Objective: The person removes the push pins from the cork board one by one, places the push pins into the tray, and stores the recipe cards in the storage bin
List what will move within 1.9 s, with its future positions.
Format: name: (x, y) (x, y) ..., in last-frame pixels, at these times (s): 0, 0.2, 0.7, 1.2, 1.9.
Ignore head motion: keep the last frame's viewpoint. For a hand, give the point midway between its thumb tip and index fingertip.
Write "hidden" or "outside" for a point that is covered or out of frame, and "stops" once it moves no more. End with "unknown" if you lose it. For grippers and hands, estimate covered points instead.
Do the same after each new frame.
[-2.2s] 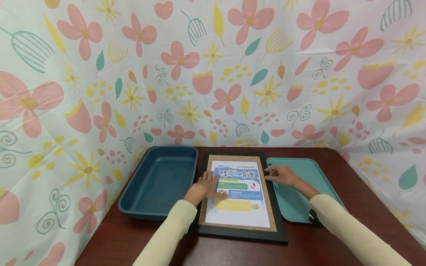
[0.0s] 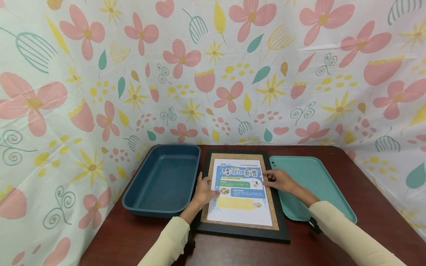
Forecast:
laminated recipe card: (239, 190) (239, 189) (239, 185) (231, 176) (175, 159)
left hand: (222, 185) (221, 182) (218, 178) (209, 168) (156, 157)

